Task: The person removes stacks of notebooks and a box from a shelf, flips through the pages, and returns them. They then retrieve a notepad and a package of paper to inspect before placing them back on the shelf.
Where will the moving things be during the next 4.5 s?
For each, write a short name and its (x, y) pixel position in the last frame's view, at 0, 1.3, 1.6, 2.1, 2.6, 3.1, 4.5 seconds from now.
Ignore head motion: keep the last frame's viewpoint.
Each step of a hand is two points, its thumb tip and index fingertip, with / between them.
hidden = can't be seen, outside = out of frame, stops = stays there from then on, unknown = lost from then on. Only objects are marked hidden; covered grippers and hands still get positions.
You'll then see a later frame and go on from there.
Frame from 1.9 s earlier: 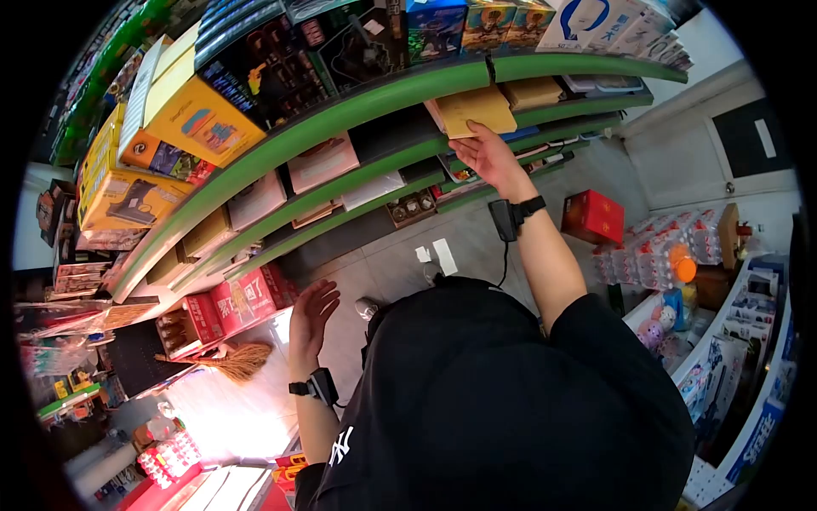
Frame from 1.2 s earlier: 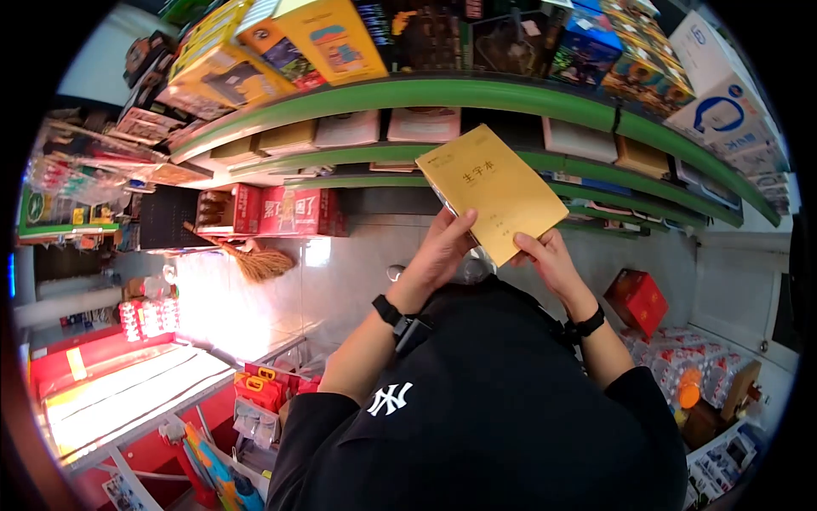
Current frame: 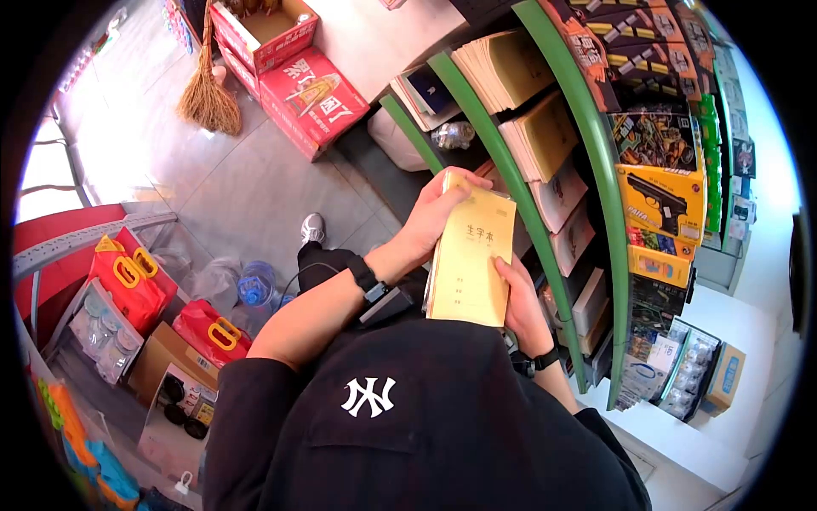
stack of yellow exercise notebooks: (472, 253) (495, 179) (488, 173) (496, 186) (495, 193) (492, 203) (537, 143)
left hand: (468, 187)/(478, 182) (470, 152)/(487, 156) (471, 156)/(483, 148) (468, 167)/(482, 158) (452, 165)/(471, 160) (487, 175)/(495, 177) (509, 172)/(515, 150)
right hand: (497, 260)/(488, 240) (523, 199)/(514, 185) (521, 190)/(513, 177) (536, 212)/(529, 206) (568, 228)/(563, 222) (514, 222)/(511, 205) (577, 159)/(570, 152)

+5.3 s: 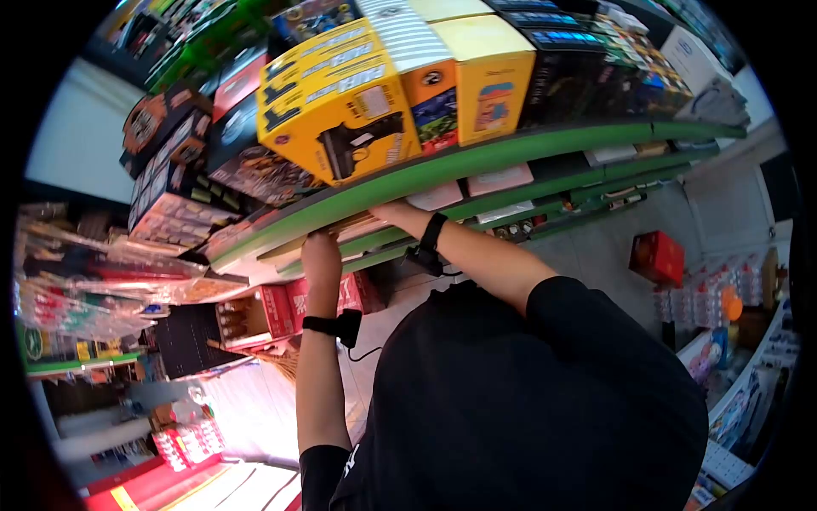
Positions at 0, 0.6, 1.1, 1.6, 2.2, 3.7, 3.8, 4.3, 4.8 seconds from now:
flat white box: (610, 155) (610, 155) (610, 155) (610, 155) (610, 155) (702, 199) (704, 203) stops
stack of tan notebooks: (651, 147) (651, 147) (651, 147) (651, 147) (651, 147) (651, 147) (651, 147) (653, 142) (667, 141)
left hand: (336, 235)/(330, 235) (341, 266)/(326, 253) (414, 326)/(417, 321) (555, 264)/(554, 257) (613, 178)/(601, 169) (647, 138)/(637, 142) (642, 138)/(633, 143) (637, 135)/(636, 143) (648, 119)/(644, 119)
right hand: (352, 194)/(358, 189) (412, 205)/(410, 191) (594, 281)/(600, 260) (666, 261)/(667, 245) (656, 185)/(653, 168) (726, 212)/(711, 202) (727, 218)/(713, 208) (731, 223)/(719, 213) (728, 224)/(716, 214)

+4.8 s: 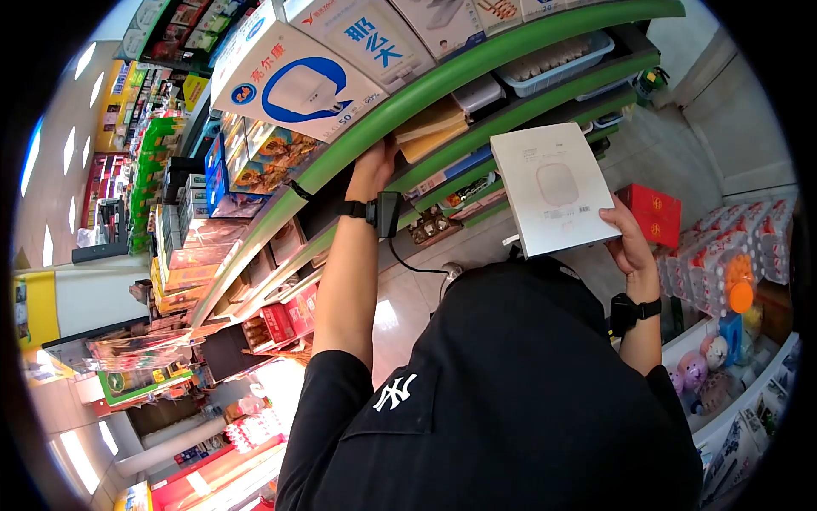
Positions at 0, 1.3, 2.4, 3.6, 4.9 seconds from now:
flat white box: (554, 188) (453, 209) (434, 209) (562, 188) (465, 182)
stack of tan notebooks: (428, 123) (317, 213) (300, 231) (314, 214) (314, 214)
wrapped pack of yellow-brown notebooks: (435, 142) (435, 142) (435, 142) (438, 128) (373, 173)
left hand: (377, 119)/(385, 117) (330, 211)/(324, 205) (340, 196)/(330, 182) (422, 131)/(416, 143) (349, 174)/(349, 171)
right hand: (605, 211)/(590, 190) (491, 227)/(489, 213) (473, 225)/(472, 222) (606, 215)/(596, 191) (510, 191)/(507, 168)

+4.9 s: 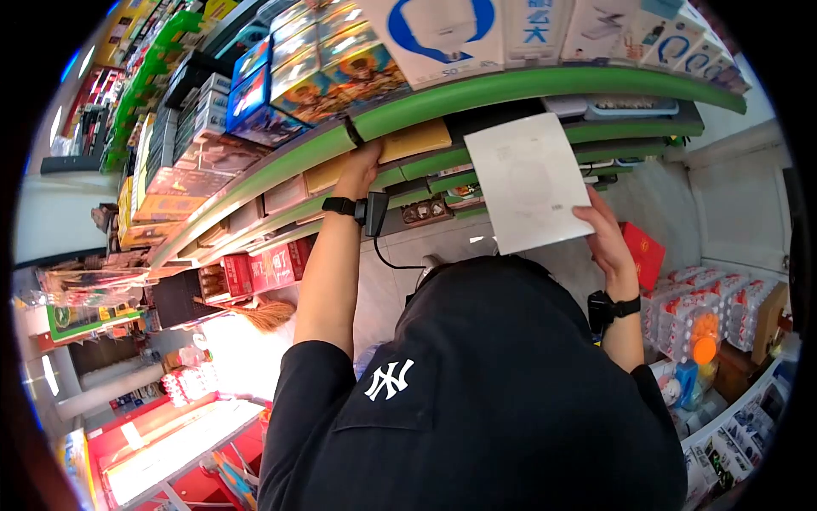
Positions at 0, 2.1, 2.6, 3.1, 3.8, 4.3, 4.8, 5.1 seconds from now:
flat white box: (529, 183) (482, 110) stops
left hand: (386, 133)/(385, 130) (409, 313)/(412, 322) (504, 347)/(515, 330) outside outside outside outside outside
right hand: (578, 208)/(572, 184) (557, 344)/(554, 346) (579, 355)/(574, 354) (581, 360)/(577, 357) (576, 359)/(572, 361) stops

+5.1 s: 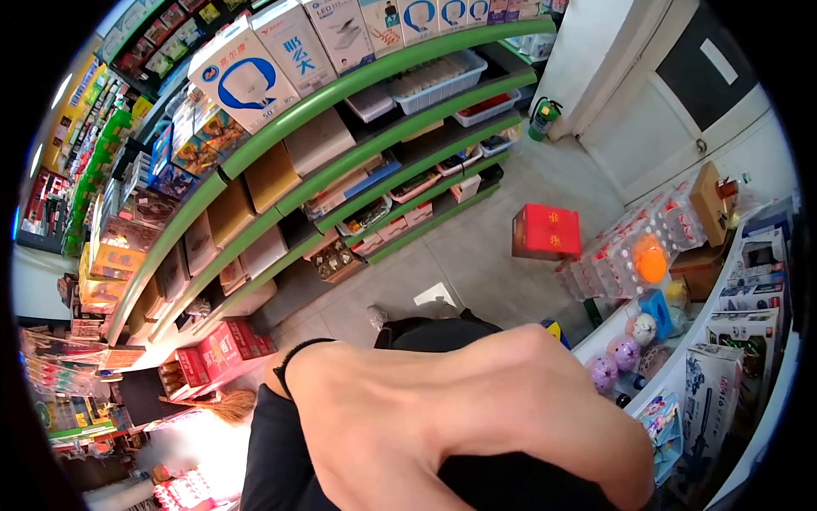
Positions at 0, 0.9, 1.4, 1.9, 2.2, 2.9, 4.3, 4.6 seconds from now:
left hand: outside (650, 405)/(675, 348) (735, 236)/(734, 122) (387, 234)/(377, 236) (328, 285)/(332, 283) (349, 271)/(345, 265) (434, 250)/(423, 250) (414, 274)/(390, 280)
right hand: (514, 343)/(513, 347) (523, 342)/(518, 344) (511, 357)/(507, 362) (455, 365)/(456, 368) (420, 397)/(416, 401) (440, 399)/(431, 400) (384, 400)/(381, 397) (480, 387)/(477, 382)

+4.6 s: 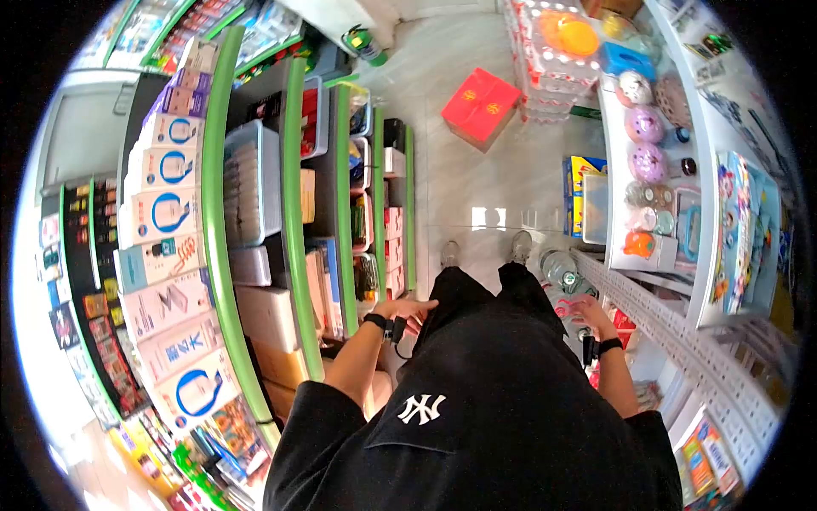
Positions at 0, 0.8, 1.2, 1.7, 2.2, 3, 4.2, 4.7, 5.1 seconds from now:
left hand: (436, 302)/(429, 321) (439, 356)/(445, 345) (428, 364)/(432, 362) (435, 343)/(445, 339) (490, 278)/(498, 269) (481, 232)/(490, 228) (502, 268)/(505, 264) stops
right hand: (575, 305)/(570, 303) (552, 297)/(540, 289) (550, 287)/(543, 288) (546, 236)/(549, 241) (529, 116)/(531, 124) (561, 104)/(563, 112) stops

